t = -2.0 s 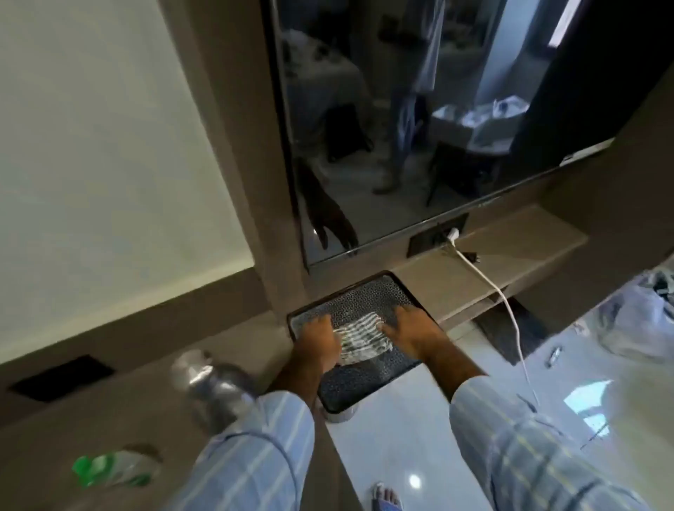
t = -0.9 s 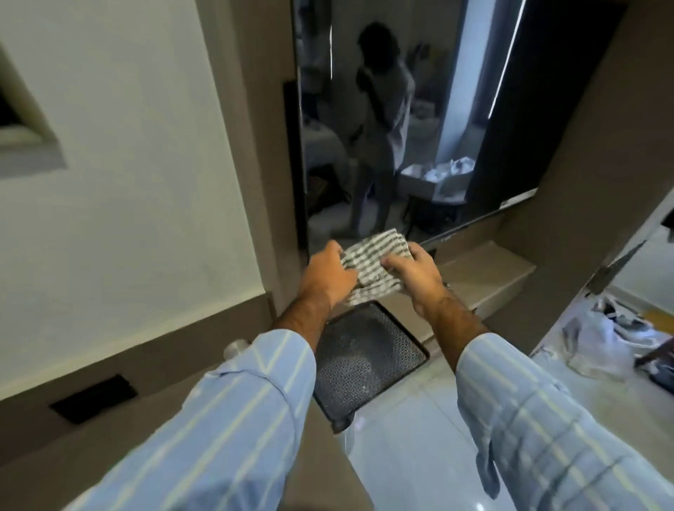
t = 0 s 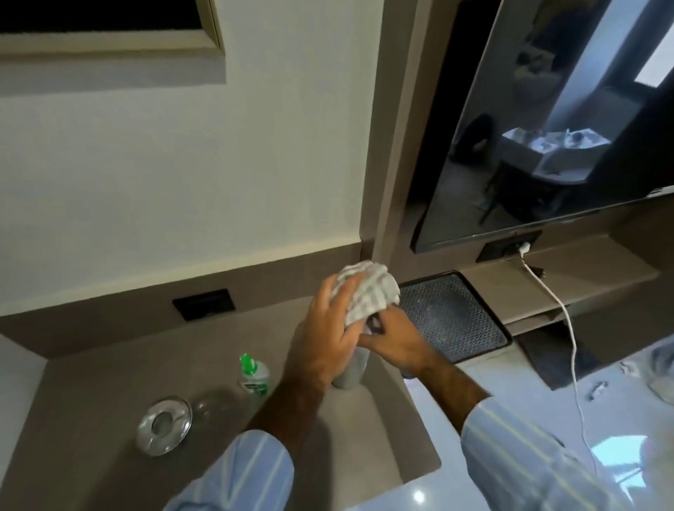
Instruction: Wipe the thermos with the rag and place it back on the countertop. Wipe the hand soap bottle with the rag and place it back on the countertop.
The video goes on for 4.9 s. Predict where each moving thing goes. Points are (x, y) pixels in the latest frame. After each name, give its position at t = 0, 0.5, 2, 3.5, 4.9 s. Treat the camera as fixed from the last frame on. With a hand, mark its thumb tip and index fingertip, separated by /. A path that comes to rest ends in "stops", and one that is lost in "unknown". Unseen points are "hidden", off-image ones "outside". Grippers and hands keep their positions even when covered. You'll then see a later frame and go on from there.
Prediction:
checked white rag: (369, 291) (345, 318) (309, 355) (220, 309) (290, 385)
steel thermos bottle: (356, 358) (372, 325) (348, 333) stops
clear soap bottle with green pump: (254, 377) (254, 377) (254, 377) (225, 327) (275, 329)
left hand: (363, 307)/(359, 275) (344, 340)/(339, 327) (303, 354)/(302, 346) (217, 304)/(216, 299) (281, 418)/(287, 394)
right hand: (350, 340)/(349, 316) (345, 314)/(354, 307) (334, 317)/(348, 305) (225, 351)/(239, 346) (266, 344)/(280, 320)

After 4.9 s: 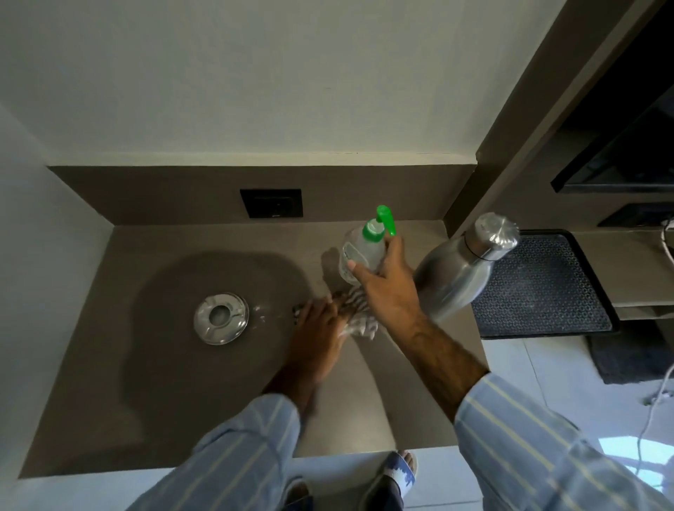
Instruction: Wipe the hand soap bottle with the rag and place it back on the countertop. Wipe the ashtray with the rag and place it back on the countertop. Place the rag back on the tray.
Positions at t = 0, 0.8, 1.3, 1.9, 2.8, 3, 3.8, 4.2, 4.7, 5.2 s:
checked white rag: (353, 314) (197, 326) (192, 301) (210, 304) (248, 298) (166, 327) (285, 383) (237, 454) (141, 315) outside
clear soap bottle with green pump: (364, 251) (328, 301) stops
round steel ashtray: (221, 318) (221, 318) (211, 317) (211, 305) (232, 292) (237, 289) (234, 259) (223, 329) (202, 346) hidden
left hand: (340, 345)/(348, 322) (182, 334)/(175, 323) (195, 293)/(189, 293) (205, 330)/(199, 306) (228, 318)/(233, 296) (159, 349)/(154, 343) (260, 407)/(286, 384) (221, 459)/(230, 428) (133, 308)/(153, 291) (433, 13)/outside
right hand: (349, 265)/(368, 241) (324, 334)/(344, 313) (236, 299)/(227, 315) (227, 282)/(185, 285) unknown

